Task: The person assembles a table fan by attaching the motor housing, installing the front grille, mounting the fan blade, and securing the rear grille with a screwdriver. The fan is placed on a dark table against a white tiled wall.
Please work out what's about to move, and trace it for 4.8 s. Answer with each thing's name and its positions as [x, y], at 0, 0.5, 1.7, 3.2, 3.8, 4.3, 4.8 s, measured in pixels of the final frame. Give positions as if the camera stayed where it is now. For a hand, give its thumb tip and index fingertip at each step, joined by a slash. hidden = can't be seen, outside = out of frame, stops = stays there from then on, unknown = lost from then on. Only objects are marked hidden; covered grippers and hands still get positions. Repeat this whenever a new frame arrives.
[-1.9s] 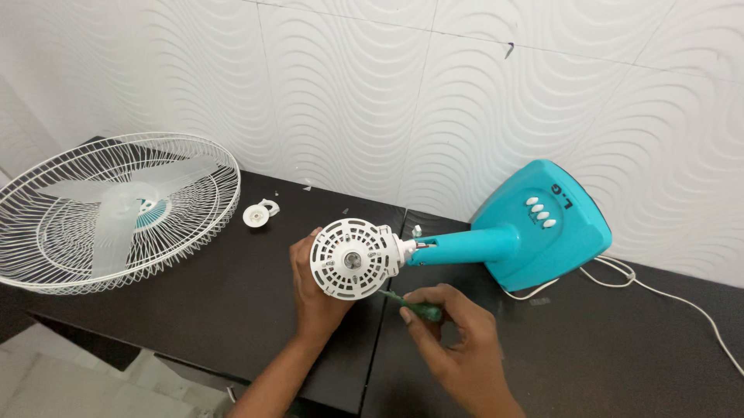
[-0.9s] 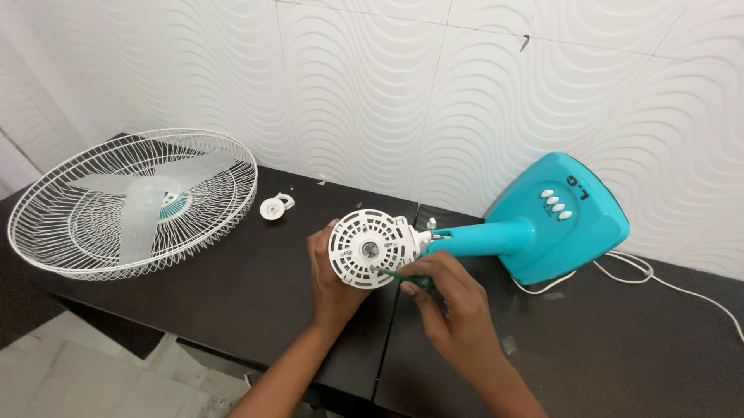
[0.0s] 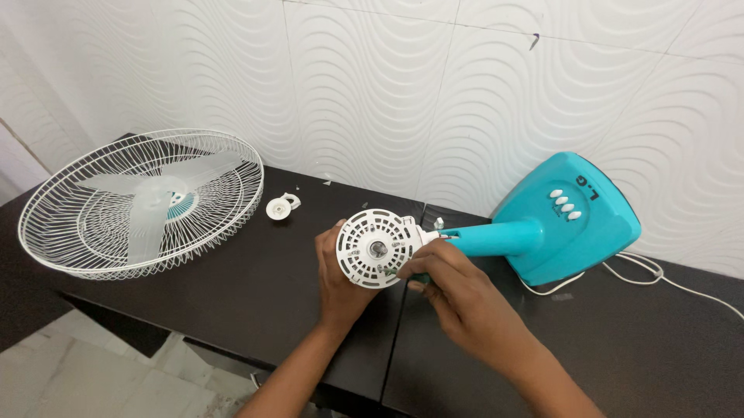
green-handled screwdriver: [409, 275] [410, 276] hidden [410, 254] [402, 249] [406, 248] [409, 249]
teal fan stand with white motor: [500, 239] [501, 239] [489, 240] [495, 238] [510, 233] [515, 233] [518, 234]
right hand: [412, 288]/[403, 275] [412, 287]/[403, 272] [411, 281]/[411, 279] [421, 263]/[426, 253] [428, 258]/[425, 251] [422, 249]/[427, 239] [422, 254]/[426, 235]

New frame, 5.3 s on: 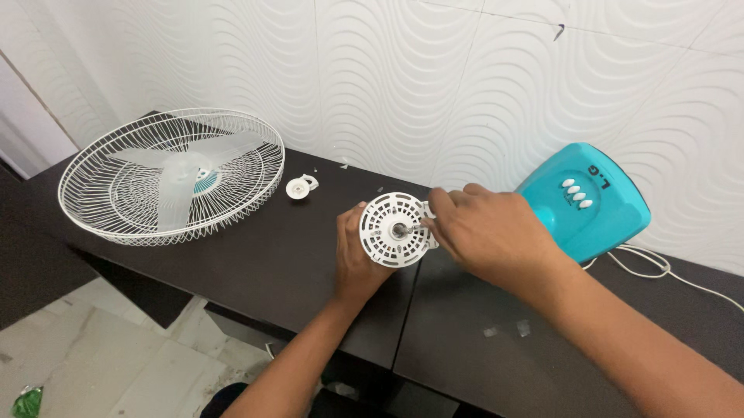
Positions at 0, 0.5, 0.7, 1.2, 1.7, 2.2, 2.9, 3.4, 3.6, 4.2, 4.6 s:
green-handled screwdriver: [422, 226] [429, 223] [427, 227] [427, 224] [443, 209] [395, 228] [390, 230] hidden hidden hidden hidden
teal fan stand with white motor: [542, 218] [552, 203] [551, 208] [543, 220] [555, 211] [518, 227] stops
right hand: [428, 224]/[451, 217] [465, 231]/[450, 214] [459, 234]/[457, 226] [428, 219]/[457, 229] [458, 198]/[465, 211] [406, 234]/[403, 221] [409, 239]/[398, 225] [409, 246]/[395, 237] [412, 238]/[396, 229] [411, 234]/[407, 222] [407, 236]/[407, 226]

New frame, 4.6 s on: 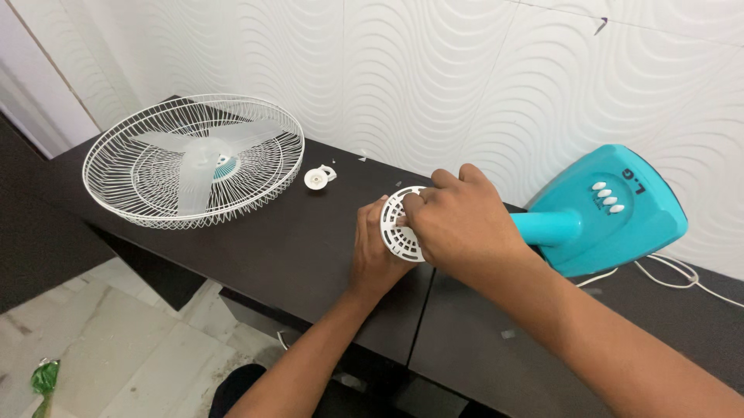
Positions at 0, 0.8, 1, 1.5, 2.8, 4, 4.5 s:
green-handled screwdriver: hidden [466, 201] [509, 212] [469, 242] [480, 240] [476, 229] [475, 227]
teal fan stand with white motor: [537, 228] [553, 229] [564, 228] [535, 229] [540, 230] stops
left hand: [434, 248]/[386, 197] [433, 242]/[388, 198] [430, 244]/[388, 195] [431, 246]/[389, 194] [431, 270]/[409, 196] [334, 182]/[330, 169] [324, 185]/[329, 172]
right hand: [428, 233]/[429, 223] [456, 199]/[452, 195] [508, 210]/[512, 190] [462, 259]/[482, 230] [473, 251]/[485, 221] [469, 250]/[464, 234] [470, 251]/[463, 232]

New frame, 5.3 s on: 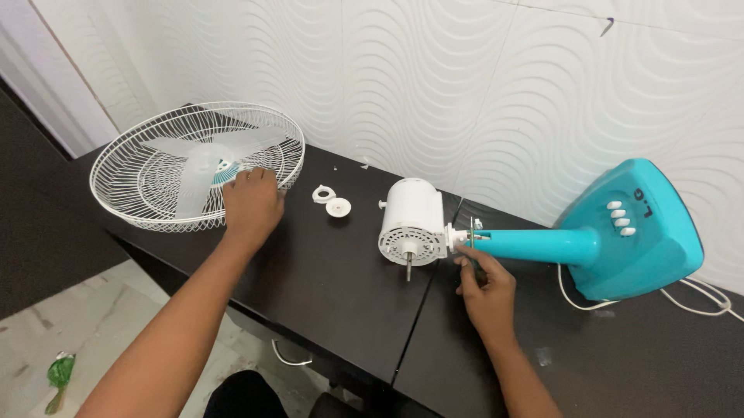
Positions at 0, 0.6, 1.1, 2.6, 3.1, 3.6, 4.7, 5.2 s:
green-handled screwdriver: [472, 242] [472, 241] [476, 242] hidden [319, 219] [351, 216] [529, 331] [544, 354]
white rear grille with open hub: [202, 164] [205, 165] [237, 173] [228, 175] [259, 170] [285, 159] [444, 213] [465, 229]
white front grille with teal center: [224, 173] [222, 176] [250, 183] [230, 190] [239, 192] stops
translucent three-wing fan blade: [207, 156] [206, 156] [236, 163] [217, 166] [260, 158] [152, 96] [192, 172] [192, 172]
left hand: [283, 190]/[272, 178] [266, 197]/[260, 188] [290, 223]/[276, 209] [270, 226]/[270, 210] [258, 205]/[231, 152] [176, 160]/[147, 128] [276, 198]/[320, 191] [426, 259]/[431, 203]
right hand: [463, 262]/[459, 245] [468, 266]/[461, 248] [470, 266]/[458, 249] [313, 214]/[306, 212] [331, 235]/[330, 231] [365, 230]/[363, 227] [536, 347]/[537, 338] [551, 374]/[549, 363]

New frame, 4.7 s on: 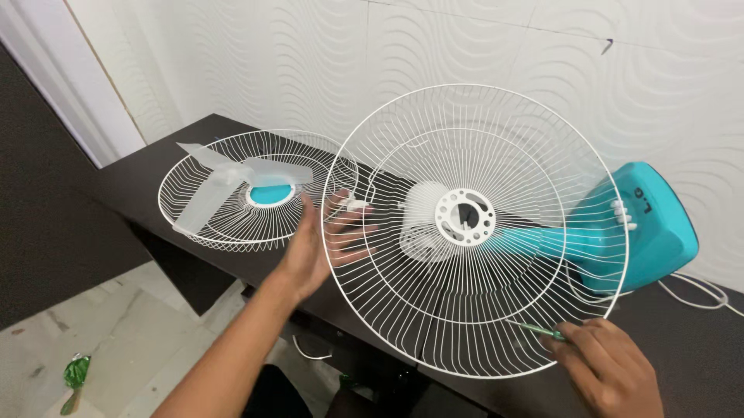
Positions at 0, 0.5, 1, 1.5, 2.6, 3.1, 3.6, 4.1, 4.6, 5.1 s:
green-handled screwdriver: [544, 332] [559, 355] [557, 365] [561, 371] [513, 272] [530, 277] [548, 256] [484, 285] [499, 283] [501, 282]
teal fan stand with white motor: [546, 243] [548, 246] [548, 259] [562, 251] hidden hidden hidden [557, 242] stops
white rear grille with open hub: [465, 217] [482, 232] [474, 233] [480, 239] [434, 183] [443, 199] [441, 202] [442, 200] [441, 202] [436, 203]
left hand: [306, 202]/[343, 198] [443, 264]/[449, 210] [423, 271]/[425, 214] [452, 271]/[437, 205] unknown
right hand: [552, 347]/[553, 338] [567, 374]/[565, 363] [566, 382]/[563, 374] [564, 382]/[559, 373] [533, 299]/[512, 276] [555, 305]/[534, 280] [545, 310]/[537, 258] [510, 331]/[483, 285] [522, 319]/[495, 285] [527, 314]/[499, 285]

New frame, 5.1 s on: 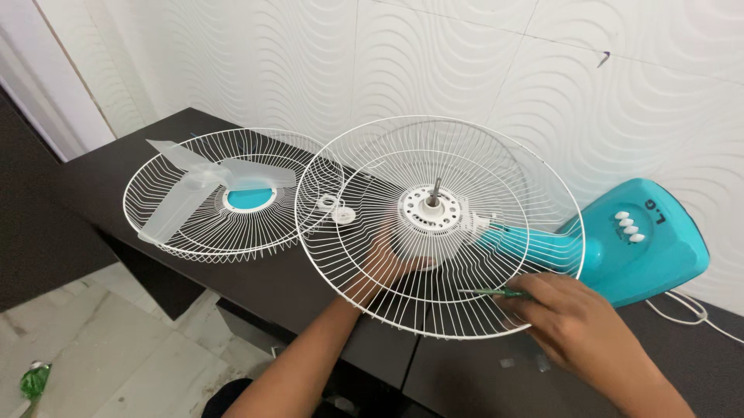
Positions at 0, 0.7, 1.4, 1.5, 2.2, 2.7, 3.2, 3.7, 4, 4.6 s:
green-handled screwdriver: [498, 293] [490, 298] [483, 297] [489, 292] [454, 172] [448, 174] [448, 176] [448, 171] [451, 173] [459, 181]
teal fan stand with white motor: [551, 250] [555, 250] [552, 251] [555, 251] [588, 251] [598, 253] stops
white plastic ring nut: [328, 203] [328, 203] [328, 203] [328, 203] [328, 203] [334, 206] [328, 212] [322, 217] [263, 232] [441, 142]
left hand: [442, 258]/[425, 212] [438, 267]/[423, 224] [446, 244]/[429, 207] [441, 247]/[425, 210] [427, 255]/[410, 220] [333, 236]/[335, 210] [334, 215]/[340, 204] [323, 221]/[314, 205] [278, 230]/[254, 216] [444, 151]/[442, 113]
right hand: [524, 327]/[496, 296] [514, 336]/[487, 304] [511, 332]/[490, 307] [499, 339]/[487, 300] [436, 223]/[450, 184] [430, 224]/[453, 192] [432, 224]/[453, 193] [432, 219]/[453, 188] [435, 219]/[458, 190] [455, 228]/[461, 193]

